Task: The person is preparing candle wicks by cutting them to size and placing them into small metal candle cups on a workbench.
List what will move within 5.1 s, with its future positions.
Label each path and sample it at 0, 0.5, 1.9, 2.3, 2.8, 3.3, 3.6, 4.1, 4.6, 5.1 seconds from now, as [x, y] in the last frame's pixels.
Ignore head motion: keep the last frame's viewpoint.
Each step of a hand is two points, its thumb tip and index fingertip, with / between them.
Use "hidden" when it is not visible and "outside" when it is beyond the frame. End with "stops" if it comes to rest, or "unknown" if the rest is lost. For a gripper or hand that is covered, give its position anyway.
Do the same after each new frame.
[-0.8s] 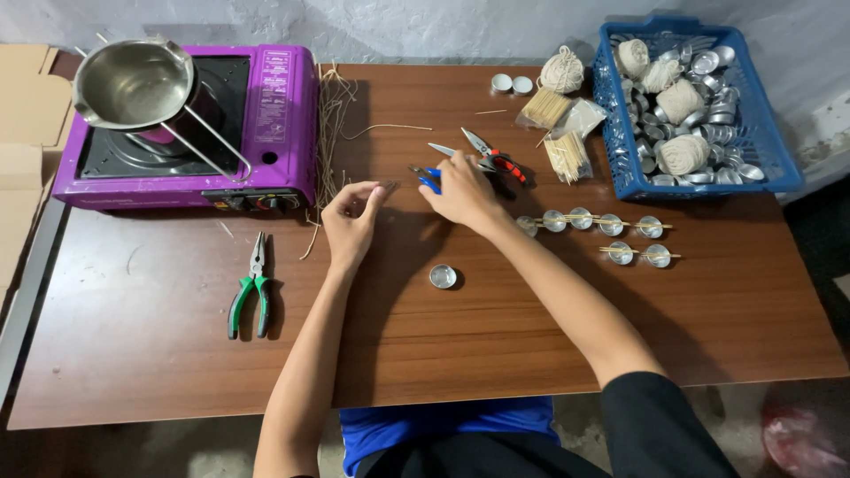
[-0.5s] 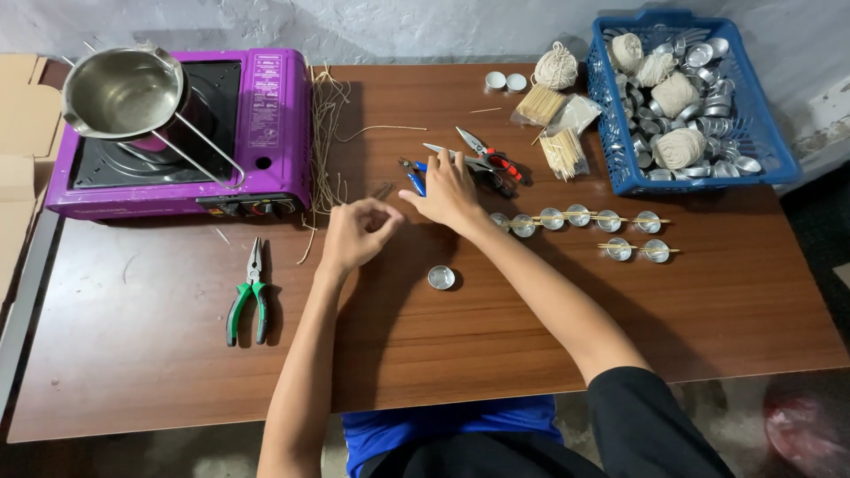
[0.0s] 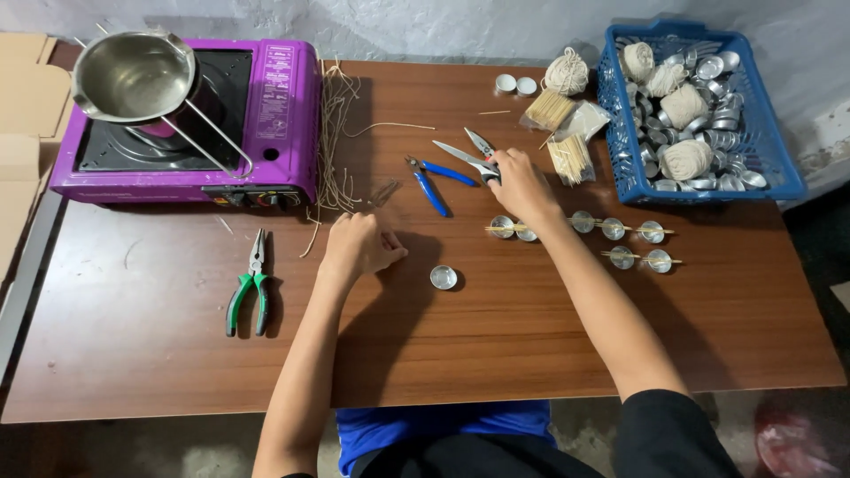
black-handled scissors: [475, 163] [482, 154] [455, 156] [454, 158] [452, 164] [450, 166] [450, 168] [454, 169] [477, 161] [479, 157]
long wick string: [388, 125] [388, 125] [405, 120] [403, 124] [405, 129] [404, 131] [404, 132] [408, 134] [393, 115] [391, 120]
left hand: [402, 253]/[394, 249] [395, 207]/[386, 206] [438, 120]/[432, 120] [440, 131]/[436, 128] [439, 135]/[439, 134] [436, 138]/[437, 138] [439, 136]/[439, 138] [443, 138]/[443, 140] [418, 117]/[419, 113] [397, 159]/[395, 149]
right hand: [493, 185]/[493, 166] [497, 183]/[500, 164] [450, 176]/[449, 169] [442, 175]/[445, 175] [441, 180]/[444, 186] [440, 182]/[444, 190] [444, 189]/[449, 195] [450, 190]/[456, 198] [481, 185]/[481, 169] [495, 178]/[491, 160]

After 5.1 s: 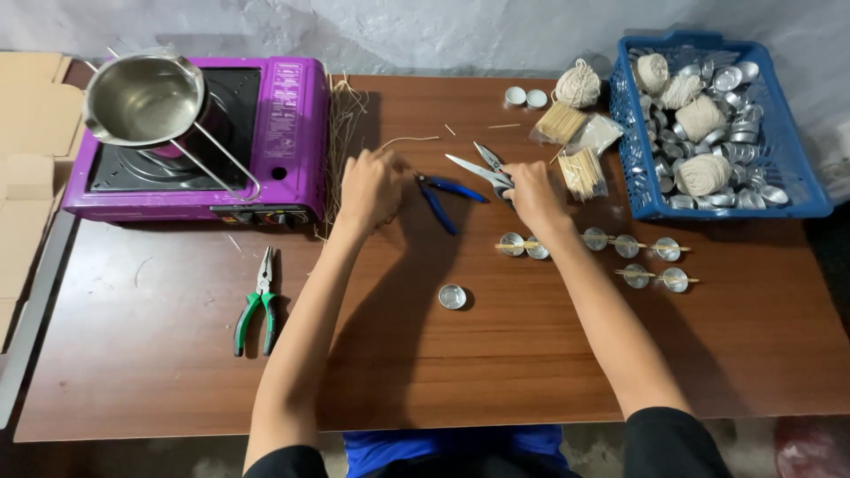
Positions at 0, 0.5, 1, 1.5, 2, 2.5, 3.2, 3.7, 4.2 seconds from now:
short wick piece: [449, 129] [449, 129] [447, 126] [454, 262] stops
thin wooden stick: hidden hidden hidden hidden hidden hidden [589, 188] [598, 197] [608, 215]
left hand: [405, 180]/[403, 170] [416, 243]/[403, 240] [412, 240]/[399, 238] [413, 237]/[400, 233] [415, 237]/[409, 232] [416, 239]/[409, 235] [418, 240]/[405, 238] [416, 240]/[409, 237] [412, 229]/[410, 225]
right hand: [505, 198]/[501, 179] [461, 140]/[462, 137] [454, 135]/[457, 137] [462, 265]/[469, 264] [595, 214]/[598, 211] [590, 203]/[592, 201] [588, 205]/[591, 203] [605, 214]/[602, 214] [625, 233]/[623, 227]

